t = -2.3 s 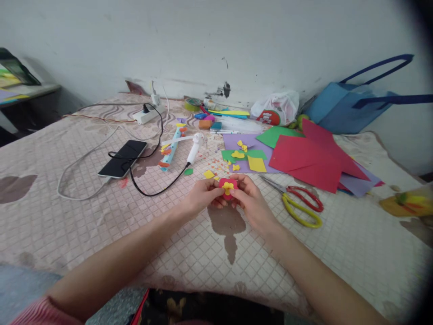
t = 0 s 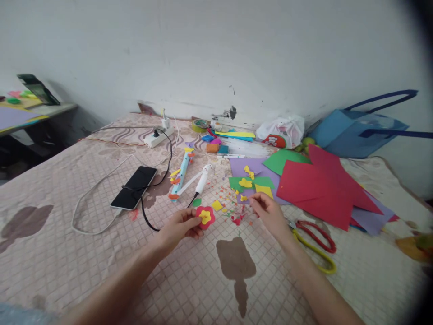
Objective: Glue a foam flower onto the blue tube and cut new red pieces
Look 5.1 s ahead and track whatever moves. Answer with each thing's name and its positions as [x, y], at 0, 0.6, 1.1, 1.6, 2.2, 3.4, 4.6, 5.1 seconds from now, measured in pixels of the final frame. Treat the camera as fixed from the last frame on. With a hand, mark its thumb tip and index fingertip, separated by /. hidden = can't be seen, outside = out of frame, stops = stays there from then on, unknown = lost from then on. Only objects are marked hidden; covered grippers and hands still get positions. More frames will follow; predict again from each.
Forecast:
red foam flower with yellow center: [206, 217] [214, 209] [224, 208] [229, 207] [232, 205] [231, 205] [221, 214] [203, 215]
green foam leaf: [197, 202] [197, 202] [198, 202] [198, 202] hidden [224, 220] [210, 232] [210, 232]
left hand: [205, 219]/[200, 222] [201, 209]/[201, 209] [197, 206]/[198, 207] [197, 202]/[200, 202] [201, 207]/[203, 204] [226, 218]/[221, 215] [211, 219]/[211, 219] [201, 212]/[197, 216]
right hand: [249, 201]/[248, 203] [223, 214]/[229, 221] [228, 213]/[233, 221] [231, 211]/[235, 218] [233, 209]/[236, 216] [232, 210]/[235, 216] [226, 214]/[230, 221] [217, 199]/[218, 202]

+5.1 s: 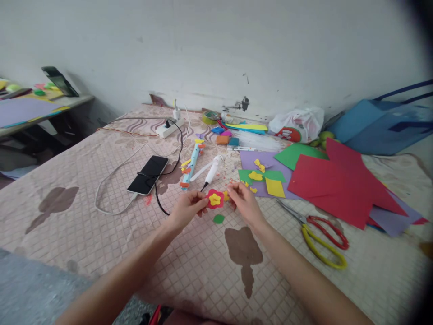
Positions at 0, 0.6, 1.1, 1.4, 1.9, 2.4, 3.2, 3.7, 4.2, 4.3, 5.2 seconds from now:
green foam leaf: [219, 218] [219, 218] [219, 218] [219, 218] [219, 218] [219, 218] [228, 228] [203, 198] stops
white hot glue gun: [214, 166] [214, 166] [214, 166] [215, 166] [229, 160] [243, 160] [247, 164] [242, 214] [234, 214] [235, 215] [237, 184]
left hand: [211, 200]/[207, 204] [204, 200]/[202, 202] [218, 219]/[219, 217] [218, 220]/[219, 215] [217, 220]/[219, 220] [217, 211]/[217, 214] [222, 226]/[223, 229] [203, 197]/[200, 198] stops
right hand: [227, 188]/[228, 192] [215, 172]/[221, 172] [228, 186]/[230, 189] [209, 169]/[216, 173] [220, 162]/[221, 163] [231, 163]/[232, 162] [232, 170]/[230, 170] [236, 225]/[233, 223] [231, 226]/[233, 229] [232, 226]/[234, 230] [235, 193]/[237, 196]

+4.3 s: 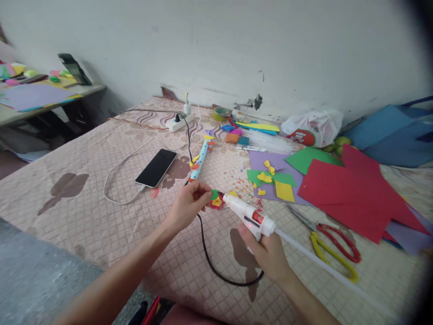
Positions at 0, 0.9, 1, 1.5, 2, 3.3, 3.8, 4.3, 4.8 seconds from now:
red foam flower with yellow center: [216, 202] [216, 202] [216, 202] [216, 202] [218, 200] [227, 185] [225, 186] stops
white hot glue gun: [249, 216] [252, 186] [251, 173] [238, 167] stops
right hand: [240, 226]/[241, 231] [245, 193]/[245, 196] [243, 180]/[244, 185] [243, 180]/[248, 175] [225, 198]/[226, 200] [234, 183]/[235, 181] stops

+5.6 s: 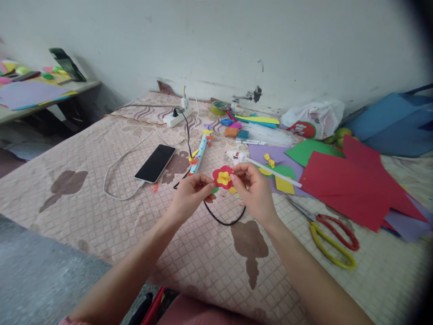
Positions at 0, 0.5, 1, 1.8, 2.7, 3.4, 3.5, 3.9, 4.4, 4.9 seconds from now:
red foam flower with yellow center: [223, 178] [224, 176] [223, 176] [223, 177] [224, 175] [229, 179] [229, 180] [231, 183] [232, 185] [236, 191]
green foam leaf: [215, 190] [216, 189] [216, 190] [216, 190] [218, 187] [223, 191] [223, 192] [226, 195] [228, 197] hidden
left hand: [219, 185]/[214, 186] [218, 183]/[214, 185] [219, 184]/[214, 186] [220, 183]/[215, 186] [223, 181]/[217, 184] [227, 184]/[221, 188] [227, 185]/[222, 189] [230, 189]/[224, 192] [232, 191]/[225, 194] [230, 196]/[229, 199]
right hand: [233, 176]/[233, 171] [219, 185]/[219, 184] [222, 185]/[221, 184] [233, 186]/[233, 195] [261, 177]/[262, 180] [259, 178]/[257, 176] [258, 178]/[257, 176] [258, 178]/[257, 176] [259, 179]/[257, 176] [261, 177]/[261, 175]

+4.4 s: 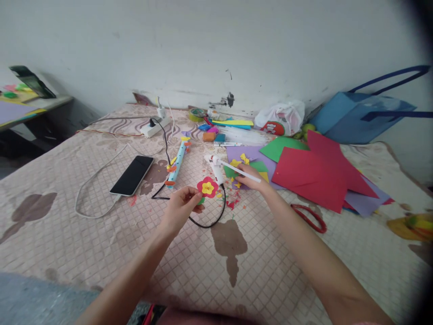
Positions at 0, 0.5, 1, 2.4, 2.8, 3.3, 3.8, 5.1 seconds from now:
green foam leaf: hidden hidden hidden [198, 187] [187, 174] [188, 176] [188, 175] [197, 184]
white hot glue gun: [215, 164] [215, 164] [215, 164] [223, 156] [222, 180] [220, 181] [220, 183] [221, 163]
left hand: [204, 194]/[200, 198] [206, 199]/[206, 202] [200, 195]/[200, 193] [197, 188]/[195, 193] [187, 177]/[185, 179] [188, 178]/[186, 180] [189, 177]/[187, 181] [198, 186]/[194, 188]
right hand: [237, 178]/[235, 176] [239, 177]/[238, 175] [236, 179]/[237, 179] [216, 165]/[218, 167] [216, 192]/[218, 196] [215, 192]/[216, 196] [216, 193]/[215, 193] [228, 174]/[230, 167]

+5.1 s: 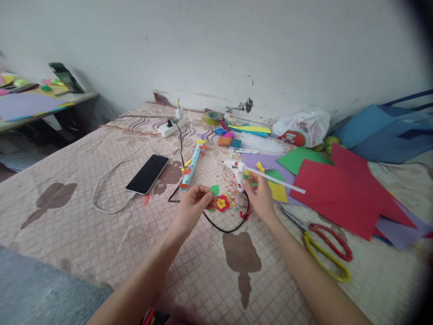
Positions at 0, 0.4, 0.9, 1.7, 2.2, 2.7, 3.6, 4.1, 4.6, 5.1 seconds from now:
red foam flower with yellow center: [222, 203] [223, 204] [224, 195] [226, 201] [225, 198] [234, 199] [226, 202] stops
green foam leaf: [210, 209] [211, 203] [212, 196] [216, 205] [214, 198] [220, 203] [212, 206] stops
green foam leaf: [214, 190] [218, 203] [226, 221] [223, 222] [224, 222] [221, 219] [225, 217] stops
left hand: [215, 193]/[210, 195] [218, 206]/[214, 209] [226, 223]/[221, 226] [223, 223]/[219, 226] [223, 224]/[219, 226] [222, 218]/[218, 221] [225, 217]/[220, 218] [225, 217]/[220, 218] [227, 217]/[222, 217] [228, 213]/[228, 215]
right hand: [244, 182]/[247, 175] [228, 196]/[227, 194] [230, 189]/[228, 187] [232, 194]/[230, 193] [230, 193]/[229, 191] [231, 190]/[233, 190] [223, 193]/[226, 192] stops

